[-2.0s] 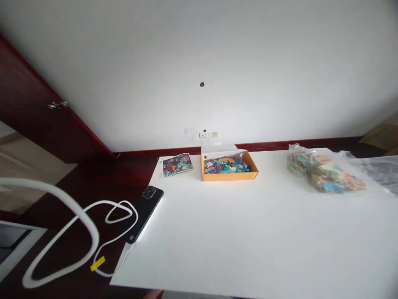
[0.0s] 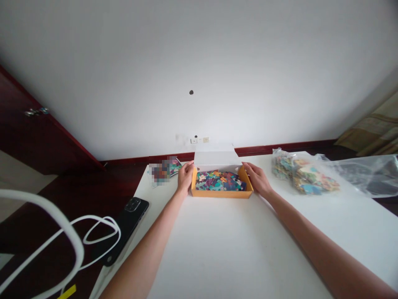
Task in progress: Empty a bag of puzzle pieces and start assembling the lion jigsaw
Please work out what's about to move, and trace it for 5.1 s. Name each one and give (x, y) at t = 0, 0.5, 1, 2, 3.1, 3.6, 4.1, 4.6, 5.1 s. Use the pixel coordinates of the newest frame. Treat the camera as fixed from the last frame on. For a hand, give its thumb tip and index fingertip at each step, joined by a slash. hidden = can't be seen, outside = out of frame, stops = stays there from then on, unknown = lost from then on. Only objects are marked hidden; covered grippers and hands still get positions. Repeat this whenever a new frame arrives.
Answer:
orange puzzle box: (221, 180) (224, 185) (222, 184) (224, 168) stops
left hand: (195, 164)/(194, 162) (195, 167)/(195, 166) (196, 165)/(197, 166) (205, 168)/(200, 155) (210, 176)/(200, 156) (210, 176)/(200, 156) (210, 177)/(200, 156) (211, 176)/(202, 161) (212, 181)/(202, 163)
right hand: (243, 164)/(238, 166) (247, 163)/(240, 165) (243, 195)/(232, 169) (237, 175)/(243, 153) (235, 175)/(230, 169) (234, 176)/(231, 174) (233, 176)/(229, 173) (233, 175)/(229, 174) (233, 177)/(230, 177)

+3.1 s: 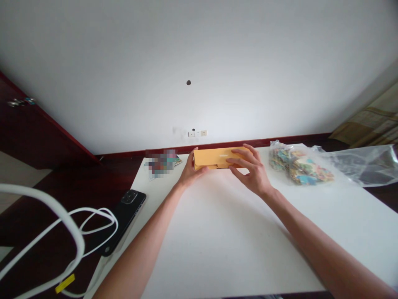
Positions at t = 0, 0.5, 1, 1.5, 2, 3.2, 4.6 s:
orange puzzle box: (222, 158) (222, 158) (223, 157) (222, 157) (223, 159) (229, 161) (229, 207)
left hand: (208, 168)/(197, 148) (208, 168)/(197, 148) (207, 168)/(198, 149) (208, 168)/(200, 153) (209, 173)/(200, 155) (207, 172)/(205, 155) (201, 160)/(203, 161)
right hand: (233, 166)/(227, 161) (231, 167)/(228, 165) (230, 167)/(226, 164) (230, 167)/(227, 165) (230, 168)/(228, 168) (255, 147)/(247, 153) (212, 206)/(208, 188)

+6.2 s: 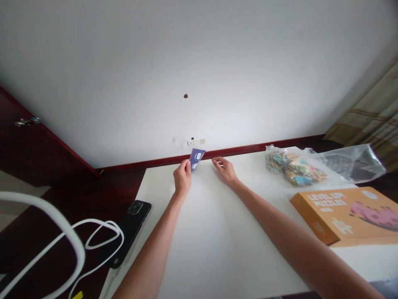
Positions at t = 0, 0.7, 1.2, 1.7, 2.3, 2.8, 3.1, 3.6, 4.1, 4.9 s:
folded puzzle picture leaflet: (197, 159) (200, 161) (194, 169) (203, 162) (204, 166) (200, 167) (191, 164) (190, 167) (191, 167) (196, 161)
left hand: (191, 163)/(192, 162) (193, 164)/(192, 165) (189, 164)/(191, 164) (188, 163)/(187, 160) (178, 162)/(177, 158) (180, 164)/(180, 160) (172, 163)/(178, 160) (178, 169)/(183, 162) (176, 167)/(180, 161) (176, 165)/(180, 160)
right hand: (214, 161)/(211, 161) (206, 167)/(207, 158) (198, 175)/(198, 162) unknown

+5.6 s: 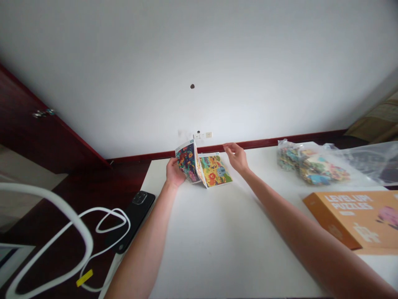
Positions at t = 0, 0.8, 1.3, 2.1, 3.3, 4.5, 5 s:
folded puzzle picture leaflet: (200, 165) (203, 157) (201, 144) (196, 157) (176, 167) (171, 169) (171, 169)
clear plastic puzzle bag: (335, 167) (335, 167) (335, 167) (335, 167) (335, 167) (335, 167) (336, 147)
left hand: (179, 158)/(183, 156) (178, 153)/(182, 151) (185, 154)/(188, 151) (193, 161)/(192, 157) (190, 164)/(186, 161) (199, 166)/(195, 155) (203, 167)/(204, 156)
right hand: (225, 147)/(223, 147) (212, 156)/(204, 156) (224, 138)/(211, 131) (212, 156)/(205, 149) (207, 170)/(205, 171) unknown

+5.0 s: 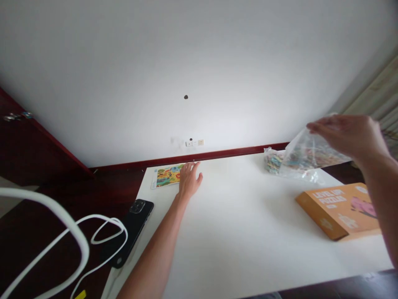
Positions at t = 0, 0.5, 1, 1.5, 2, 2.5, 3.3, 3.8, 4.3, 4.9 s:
clear plastic puzzle bag: (310, 154) (230, 159) (227, 181) (229, 182) (220, 186) (217, 188) (221, 184) (223, 184) (224, 187) (218, 189)
left hand: (200, 173)/(201, 163) (194, 164)/(196, 162) (205, 171)/(207, 172) (209, 189)/(212, 175) (201, 177)/(205, 168) (187, 159)/(191, 159) (202, 187)/(209, 194) (220, 193)/(225, 182) (221, 191)/(220, 193) (224, 202)/(223, 176)
right hand: (309, 127)/(312, 128) (250, 144)/(248, 148) (252, 152)/(247, 157) (238, 174)/(230, 163) (238, 167)/(234, 171) (235, 175)/(233, 177) (238, 174)/(236, 181) (240, 174)/(236, 180) (236, 176)/(236, 184) (233, 174)/(233, 180)

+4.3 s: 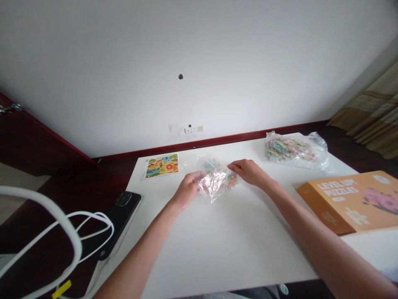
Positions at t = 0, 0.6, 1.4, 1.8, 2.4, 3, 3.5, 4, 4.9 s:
clear plastic puzzle bag: (215, 178) (209, 180) (210, 183) (206, 194) (205, 194) (205, 194) (207, 189) (215, 179) (211, 182)
left hand: (209, 183)/(208, 185) (215, 193)/(214, 166) (219, 200)/(221, 178) (222, 199)/(226, 185) (224, 203)/(227, 189) (224, 204)/(225, 188) (220, 197)/(218, 176) (218, 202)/(220, 187) (218, 195)/(215, 185)
right hand: (230, 166)/(230, 173) (226, 163)/(227, 169) (226, 168)/(227, 172) (219, 173)/(219, 176) (218, 171)/(219, 174) (218, 171)/(219, 174) (220, 166)/(221, 169) (232, 157)/(232, 159) (222, 164)/(224, 166)

